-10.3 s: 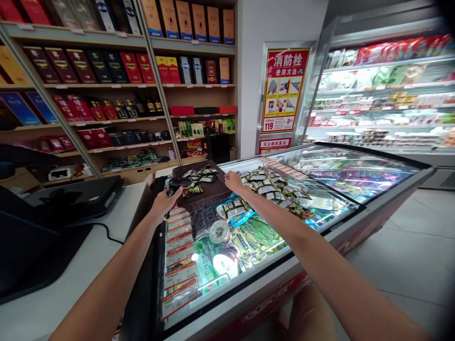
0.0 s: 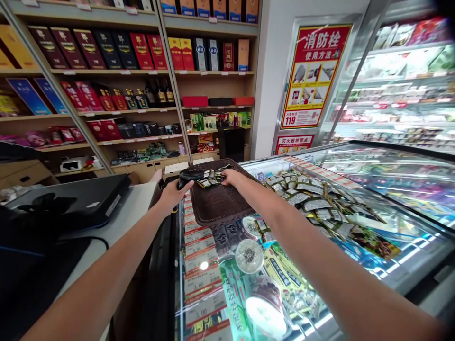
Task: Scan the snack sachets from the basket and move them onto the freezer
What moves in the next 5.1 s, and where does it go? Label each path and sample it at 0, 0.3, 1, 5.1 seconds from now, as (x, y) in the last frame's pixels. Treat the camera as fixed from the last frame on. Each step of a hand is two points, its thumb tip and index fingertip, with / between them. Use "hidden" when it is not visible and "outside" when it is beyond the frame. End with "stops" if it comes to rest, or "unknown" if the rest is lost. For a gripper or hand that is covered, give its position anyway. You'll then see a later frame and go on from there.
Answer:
black handheld barcode scanner: (188, 176) (191, 177) (283, 179) (225, 176)
gold-edged snack sachet: (218, 177) (241, 179) (310, 186) hidden
left hand: (196, 183)/(189, 186) (199, 184)/(194, 187) (296, 193)/(274, 191) (235, 185)/(222, 186)

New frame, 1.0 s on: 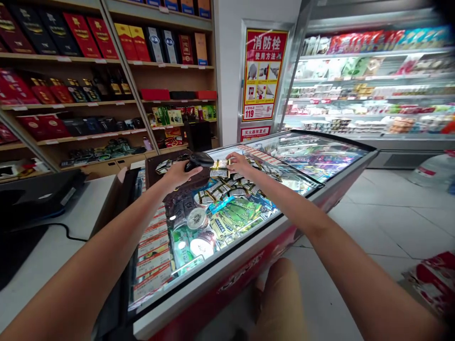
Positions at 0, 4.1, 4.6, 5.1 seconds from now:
black handheld barcode scanner: (198, 161) (163, 163) (140, 169) (142, 170)
left hand: (203, 168)/(197, 170) (169, 168)/(164, 171) (146, 172)/(143, 179) (146, 174)/(145, 179)

